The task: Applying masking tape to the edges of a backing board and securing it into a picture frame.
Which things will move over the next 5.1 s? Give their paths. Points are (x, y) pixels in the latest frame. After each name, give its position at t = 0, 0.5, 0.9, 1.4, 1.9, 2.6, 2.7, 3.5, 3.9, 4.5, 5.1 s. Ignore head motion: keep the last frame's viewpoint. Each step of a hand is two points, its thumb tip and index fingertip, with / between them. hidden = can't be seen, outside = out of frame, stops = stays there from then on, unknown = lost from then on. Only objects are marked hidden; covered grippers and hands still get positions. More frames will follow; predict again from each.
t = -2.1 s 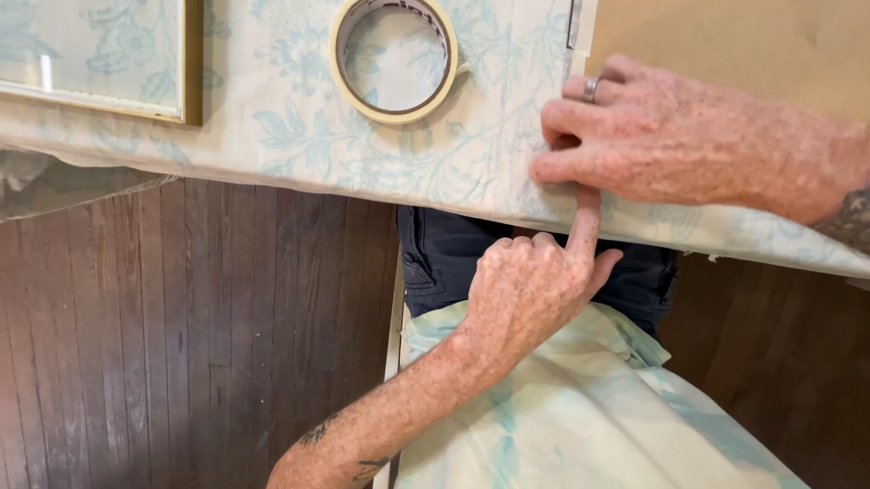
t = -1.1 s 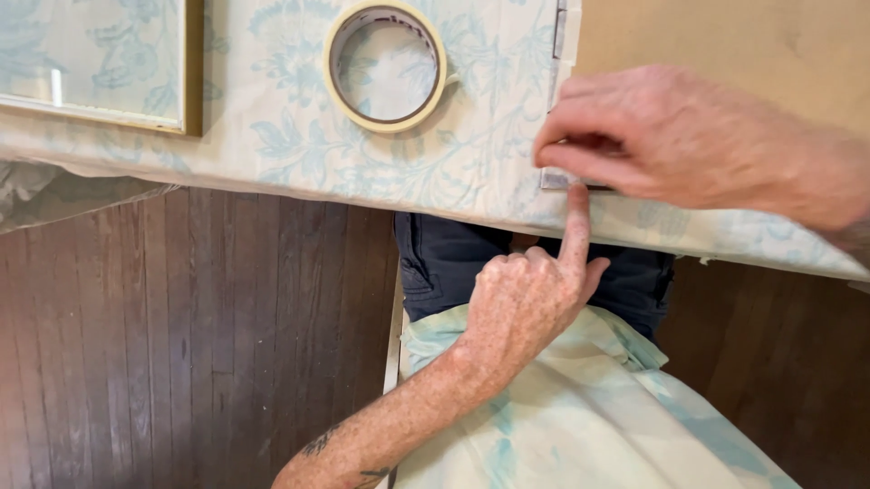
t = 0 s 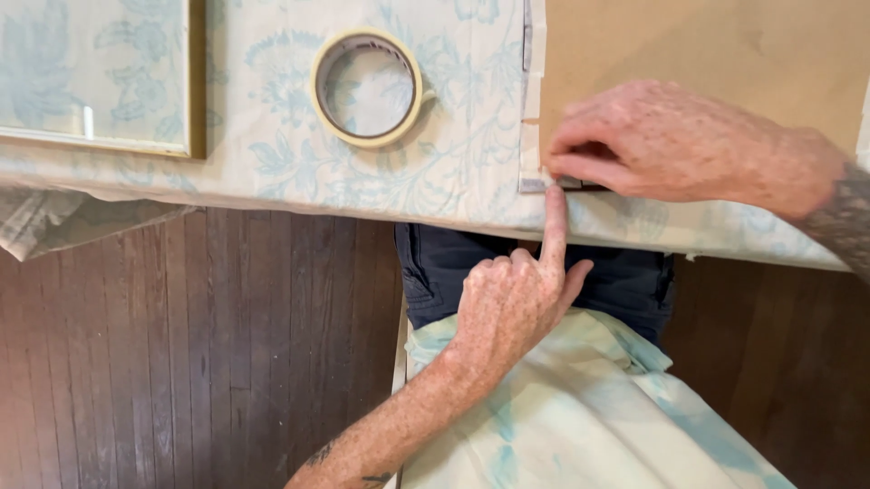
taped backing board with dark print: (700, 54) (700, 54) (700, 54) (700, 54) (700, 54) (700, 54) (700, 54) (700, 54) (700, 54) (700, 54) (734, 58)
left hand: (584, 261)/(553, 190) (560, 231)/(537, 202) (562, 229)/(539, 187) (566, 228)/(554, 180) (590, 244)/(562, 184) (683, 271)/(685, 198) (720, 270)/(732, 193) (788, 252)/(793, 179) (742, 246)/(751, 157) (574, 118)/(519, 67) (552, 38)/(510, 32)
right hand: (550, 171)/(569, 175) (543, 181)/(553, 182) (557, 182)/(558, 166) (608, 159)/(609, 171) (740, 131)/(727, 143) (854, 196)/(817, 195) outside/(862, 181) (844, 180)/(833, 184) outside outside outside

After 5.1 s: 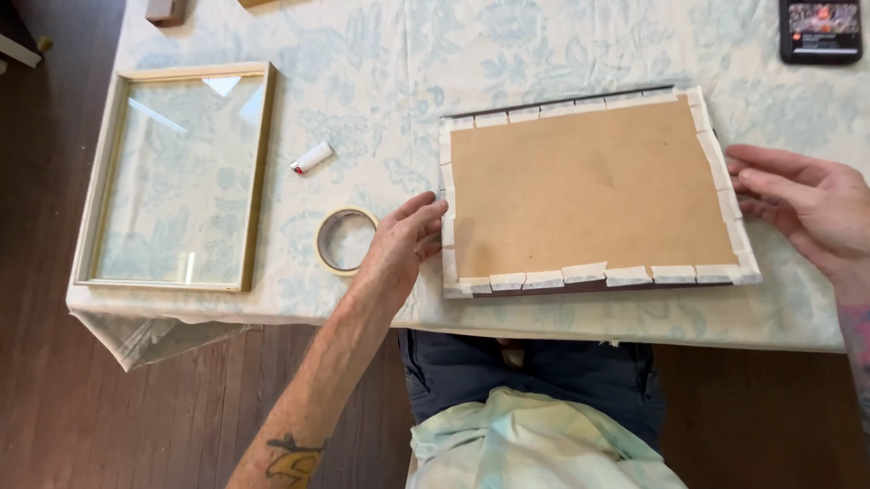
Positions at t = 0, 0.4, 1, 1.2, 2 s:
taped backing board with dark print: (593, 193) (653, 57) (613, 182) (617, 169) (642, 142)
left hand: (442, 203)/(437, 194) (425, 134)/(421, 101) (438, 210)/(443, 164) (432, 197)/(444, 156) (454, 159)/(460, 135)
right hand: (744, 177)/(731, 154) (833, 111)/outside (803, 201)/(793, 167) (797, 208)/(812, 159) (826, 186)/(835, 137)

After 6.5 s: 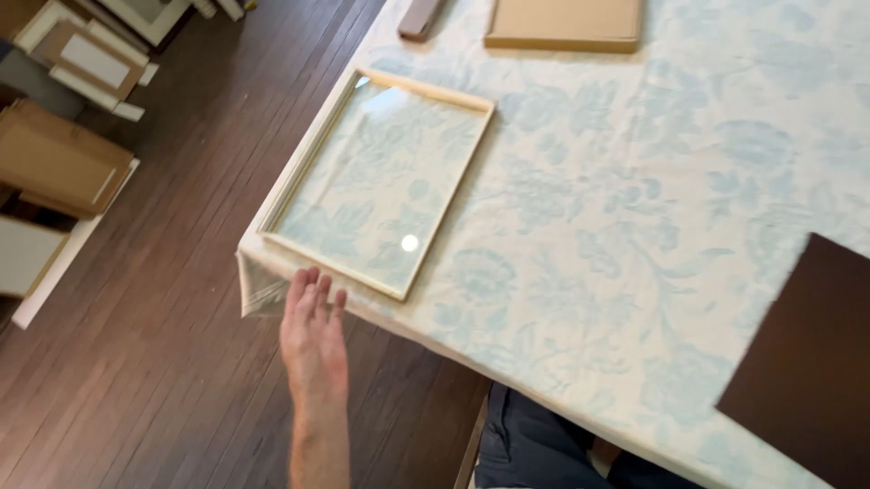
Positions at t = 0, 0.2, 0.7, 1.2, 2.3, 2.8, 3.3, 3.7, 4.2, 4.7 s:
taped backing board with dark print: (813, 356) (813, 356) (813, 356) (813, 356) outside hidden outside outside outside hidden
gold picture frame with glass: (378, 181) (378, 181) (406, 191) (607, 240) (624, 252) stops
left hand: (313, 292)/(303, 270) (326, 294)/(313, 280) (336, 277)/(314, 264) (487, 207)/(466, 188) outside/(785, 439) (853, 406)/(817, 326) outside outside outside unknown
right hand: (807, 215)/(795, 190) (593, 112)/(579, 105) (503, 128)/(521, 122) (737, 370)/(734, 339) outside unknown

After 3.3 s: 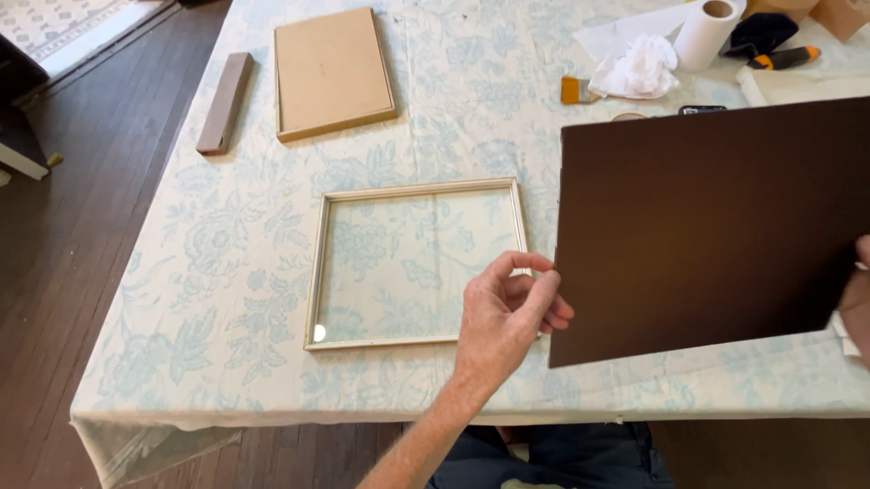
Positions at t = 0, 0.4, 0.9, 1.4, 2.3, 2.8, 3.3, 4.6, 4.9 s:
taped backing board with dark print: (714, 228) (718, 230) (818, 226) hidden outside outside hidden hidden outside
left hand: (553, 274)/(556, 272) (570, 281)/(576, 284) (600, 243)/(606, 233) outside outside outside outside outside outside
right hand: outside/(852, 238) (835, 242)/(840, 223) (856, 276)/(845, 260) (703, 325)/(677, 324) outside outside outside outside (829, 256)/(751, 293)

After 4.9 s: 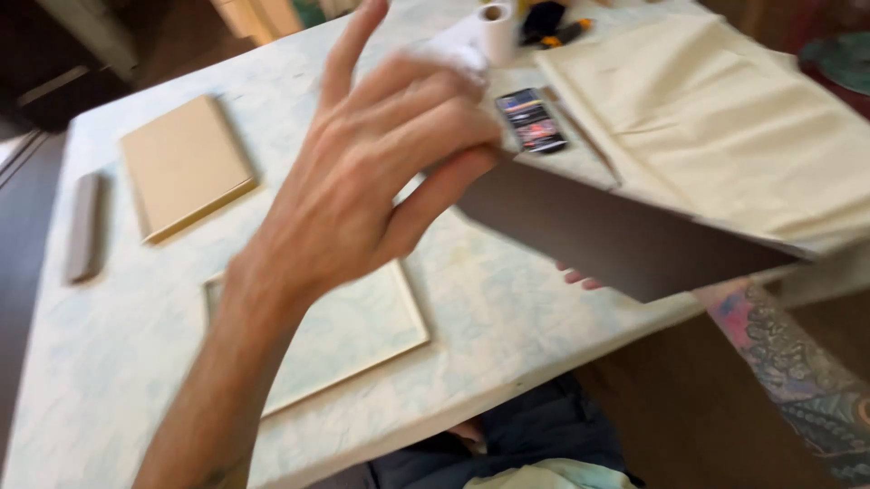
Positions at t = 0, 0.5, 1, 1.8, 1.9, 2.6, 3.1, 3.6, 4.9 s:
taped backing board with dark print: (618, 231) (388, 211) (351, 258) (384, 273) (382, 275) (381, 284) stops
gold picture frame with glass: (326, 326) (326, 326) (318, 331) (384, 283) (385, 282) (390, 290) stops
left hand: (487, 158)/(489, 156) (174, 285)/(113, 242) (217, 365)/(207, 340) (284, 346)/(281, 329) (287, 346)/(282, 329) (292, 346)/(282, 325) (298, 343)/(281, 324) (314, 352)/(295, 326) (342, 324)/(296, 279)
right hand: (614, 198)/(580, 247) (488, 201)/(479, 178) (430, 226)/(425, 202) (472, 233)/(468, 212) (469, 235)/(465, 213) (470, 232)/(465, 226) (456, 255)/(462, 222) (465, 276)/(455, 245) (424, 283)/(407, 210)

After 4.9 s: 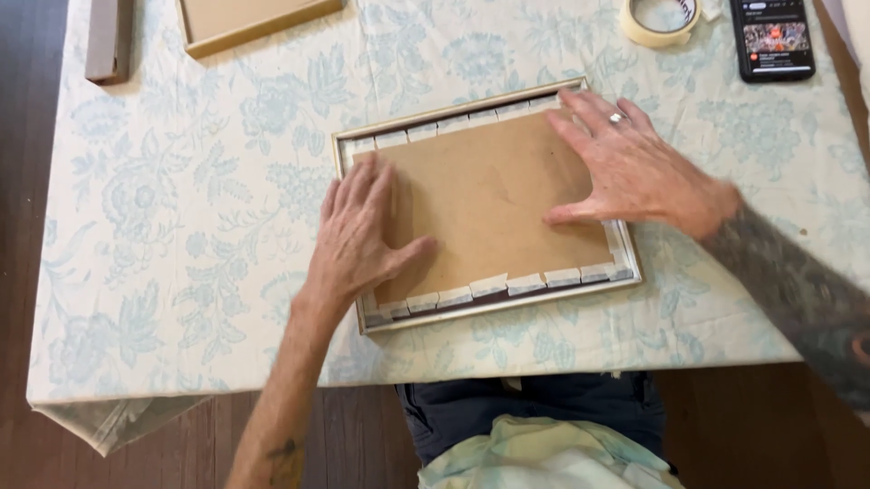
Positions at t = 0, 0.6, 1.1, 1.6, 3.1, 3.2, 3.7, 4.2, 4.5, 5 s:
taped backing board with dark print: (483, 206) (489, 215) (487, 244) (480, 243) (478, 126) (483, 139) (503, 171) (495, 190) (497, 205) (493, 206)
gold picture frame with glass: (483, 206) (489, 211) (481, 237) (479, 240) (479, 127) (483, 138) (502, 163) (496, 179) (498, 192) (492, 194)
left hand: (431, 240)/(385, 166) (385, 290)/(350, 251) (339, 294)/(333, 270) (304, 313)/(316, 260) (273, 145)/(327, 139) (275, 158)/(335, 144) (290, 191)/(329, 175) (277, 212)/(323, 189) (277, 213)/(320, 191) (274, 222)/(316, 201)
right hand: (548, 220)/(553, 113) (630, 239)/(621, 197) (638, 283)/(626, 253) (659, 259)/(612, 241) (678, 57)/(636, 80) (685, 71)/(639, 90) (735, 89)/(645, 82) (725, 106)/(627, 85) (736, 116)/(643, 100) (743, 126)/(648, 133)

